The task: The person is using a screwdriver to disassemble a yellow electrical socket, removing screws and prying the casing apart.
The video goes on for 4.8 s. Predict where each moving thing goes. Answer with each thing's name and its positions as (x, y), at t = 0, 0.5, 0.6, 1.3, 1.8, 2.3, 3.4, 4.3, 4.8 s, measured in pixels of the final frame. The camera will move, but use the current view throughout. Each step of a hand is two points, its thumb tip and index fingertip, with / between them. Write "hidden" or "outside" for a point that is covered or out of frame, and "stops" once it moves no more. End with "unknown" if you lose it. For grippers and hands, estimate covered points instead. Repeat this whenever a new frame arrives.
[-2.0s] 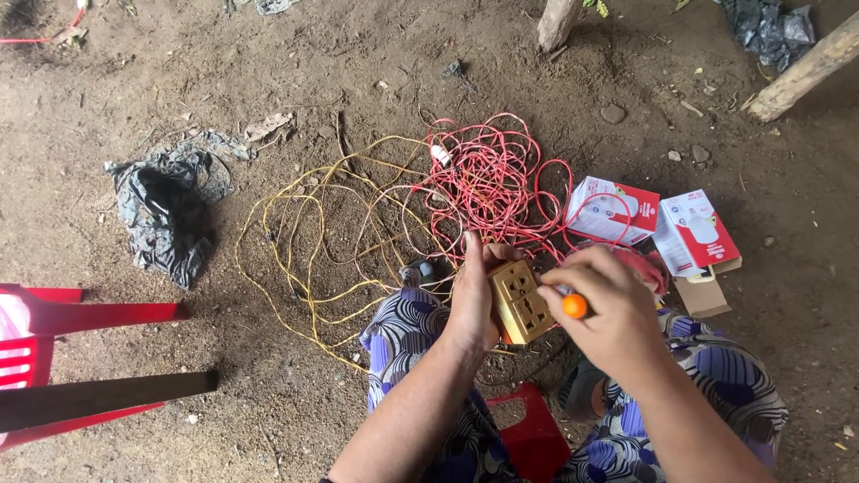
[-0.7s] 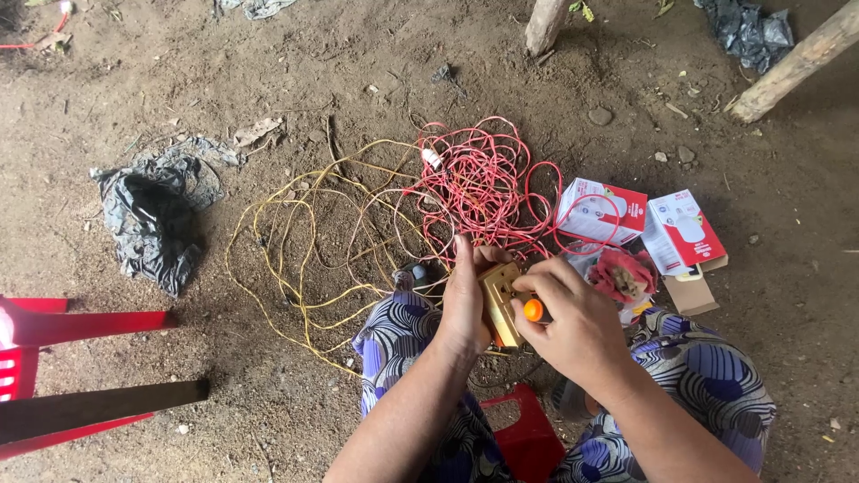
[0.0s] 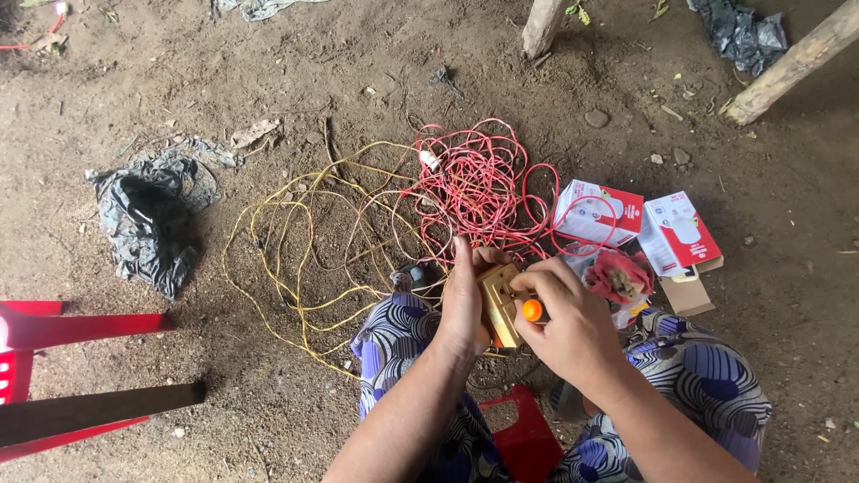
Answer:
orange and black screwdriver: (532, 309) (531, 309) (536, 308) (545, 305) (541, 307) (589, 300) (644, 294) (637, 273) (634, 279)
right hand: (517, 305)/(519, 293) (518, 302)/(515, 293) (516, 301)/(513, 290) (524, 297)/(519, 285) (514, 300)/(525, 297) (566, 283)/(561, 267) (740, 270)/(716, 247) (679, 277)/(732, 216) (676, 282)/(720, 237)

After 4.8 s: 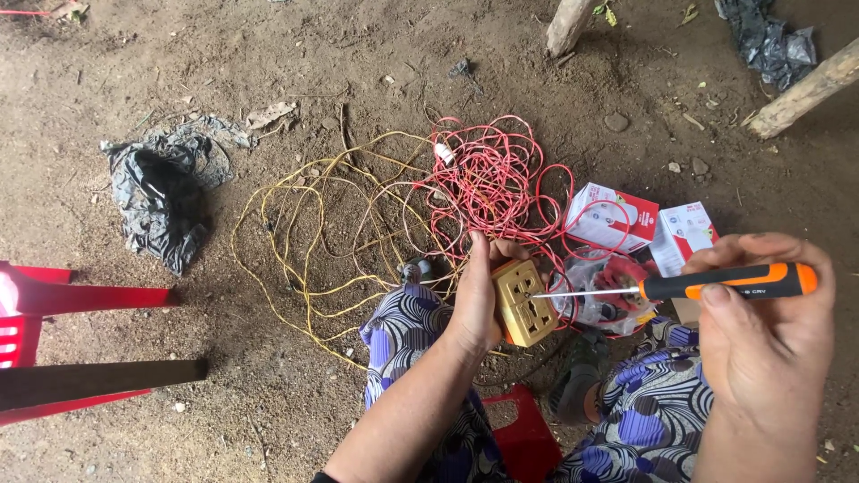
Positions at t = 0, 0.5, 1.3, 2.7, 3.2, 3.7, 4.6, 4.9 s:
orange and black screwdriver: (664, 287) (662, 290) (550, 314) (552, 313) (577, 304) (600, 298) (712, 221) (673, 212)
yellow socket cover: (525, 302) (525, 303) (521, 302) (521, 288) (537, 285) (555, 283) (692, 214) (654, 217)
orange socket base with metal contacts: (506, 331) (507, 332) (507, 335) (514, 326) (510, 302) (521, 298) (531, 274) (515, 249)
left hand: (474, 234)/(518, 253) (475, 233)/(512, 254) (474, 233)/(524, 257) (457, 235)/(515, 251) (447, 237)/(511, 249) (451, 233)/(515, 250) (463, 208)/(524, 230) (451, 199)/(507, 222)
right hand: (709, 294)/(761, 251) (711, 303)/(769, 250) (532, 302)/(537, 295) (515, 326)/(548, 240) (535, 315)/(557, 247) (558, 305)/(574, 240) (692, 218)/(732, 199) (656, 210)/(692, 195)

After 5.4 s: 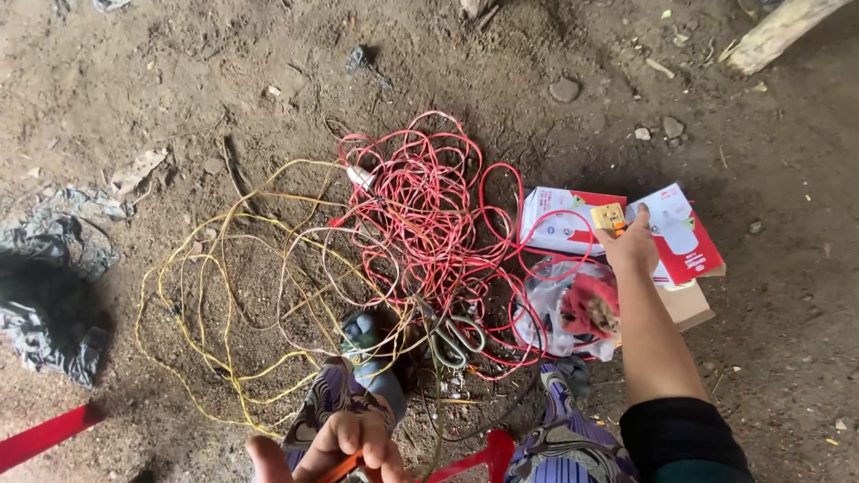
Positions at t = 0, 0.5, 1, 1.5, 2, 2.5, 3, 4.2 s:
orange and black screwdriver: (619, 232) (590, 258) outside outside outside outside outside outside
orange socket base with metal contacts: (349, 471) outside outside outside outside outside outside outside
left hand: (257, 433)/(348, 456) (257, 448)/(356, 460) outside outside outside outside outside outside
right hand: (597, 231)/(645, 209) (565, 262)/(574, 247) outside outside outside outside outside outside

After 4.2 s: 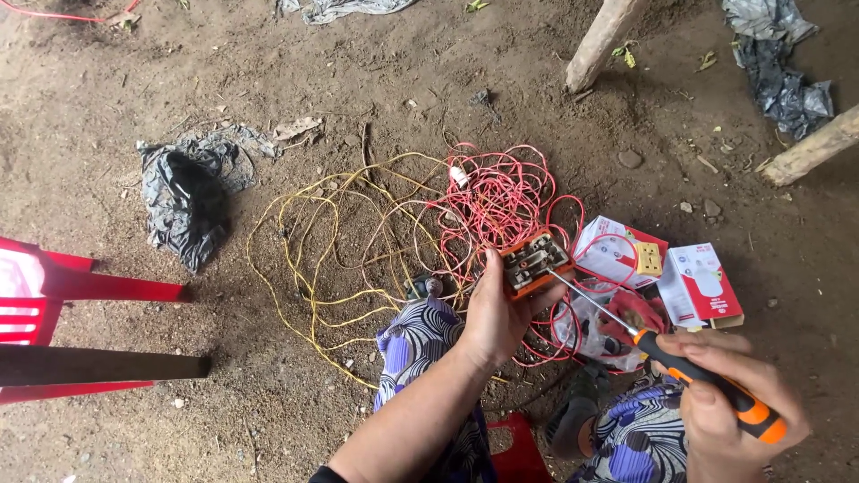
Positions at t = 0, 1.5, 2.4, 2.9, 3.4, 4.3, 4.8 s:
orange and black screwdriver: (660, 349) (656, 356) (662, 361) (643, 366) (619, 382) (608, 361) (583, 370)
orange socket base with metal contacts: (534, 263) (533, 266) (536, 272) (537, 280) (531, 286) (521, 278) (524, 278)
left hand: (491, 249)/(540, 242) (489, 251)/(531, 246) (497, 248)/(538, 246) (497, 250)/(545, 252) (508, 258)/(519, 264) (493, 250)/(531, 247) (497, 251)/(527, 250)
right hand: (700, 376)/(694, 354) (685, 386)/(682, 360) (687, 397)/(687, 370) (660, 401)/(663, 372) (630, 413)/(633, 387) (612, 406)/(613, 379) (582, 403)/(578, 386)

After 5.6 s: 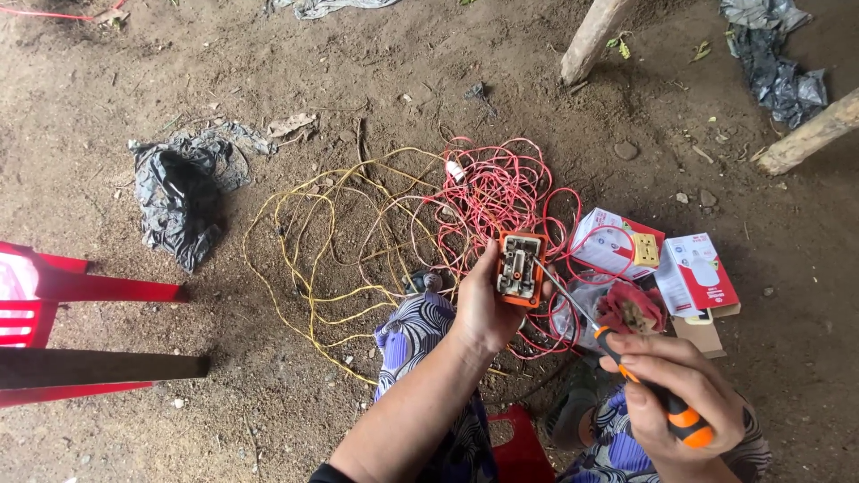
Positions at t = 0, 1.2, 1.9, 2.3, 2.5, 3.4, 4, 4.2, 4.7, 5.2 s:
orange and black screwdriver: (613, 343) (608, 358) (588, 357) (579, 357) (578, 362) (591, 358) (580, 351) (589, 355) (583, 352) (569, 358)
orange socket base with metal contacts: (519, 268) (524, 269) (535, 277) (536, 277) (537, 277) (540, 269) stops
left hand: (494, 242)/(524, 237) (491, 242)/(524, 243) (499, 244)/(534, 252) (500, 242)/(537, 249) (508, 247)/(534, 248) (522, 272)/(540, 248) (521, 272)/(538, 248) (520, 269)/(532, 245) (525, 266)/(533, 250) (527, 273)/(543, 255)
right hand: (632, 379)/(626, 356) (624, 400)/(617, 380) (595, 393)/(593, 376) (583, 399)/(581, 379) (580, 404)/(579, 384) (594, 395)/(591, 376) (578, 386)/(579, 369) (594, 395)/(594, 378) (584, 391)/(585, 373) (555, 397)/(558, 381)

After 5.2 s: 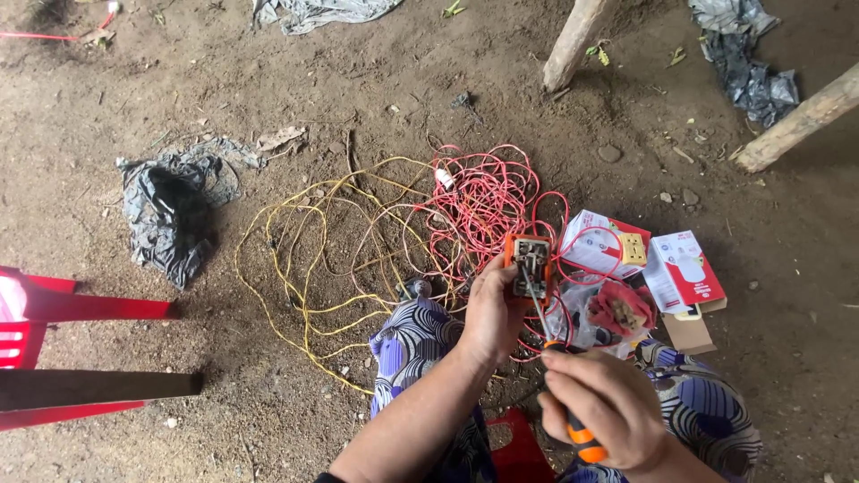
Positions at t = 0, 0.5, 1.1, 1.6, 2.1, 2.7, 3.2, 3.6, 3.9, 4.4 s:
orange and black screwdriver: (557, 354) (573, 351) (570, 344) (570, 340) (565, 342) (568, 341) (574, 345) (577, 340) (578, 345) (572, 346)
left hand: (515, 275)/(531, 257) (509, 270)/(515, 255) (512, 274)/(522, 259) (516, 274)/(526, 264) (507, 269)/(507, 253) (509, 272)/(515, 264) (510, 275)/(510, 261) (509, 271)/(509, 262) (511, 272)/(513, 264) (513, 273)/(518, 261)
right hand: (546, 392)/(548, 376) (570, 393)/(572, 371) (567, 374)/(570, 360) (574, 373)/(574, 358) (565, 375)/(563, 363) (572, 368)/(570, 361) (577, 369)/(573, 362) (579, 371)/(578, 360) (587, 377)/(582, 367) (570, 381)/(571, 366)

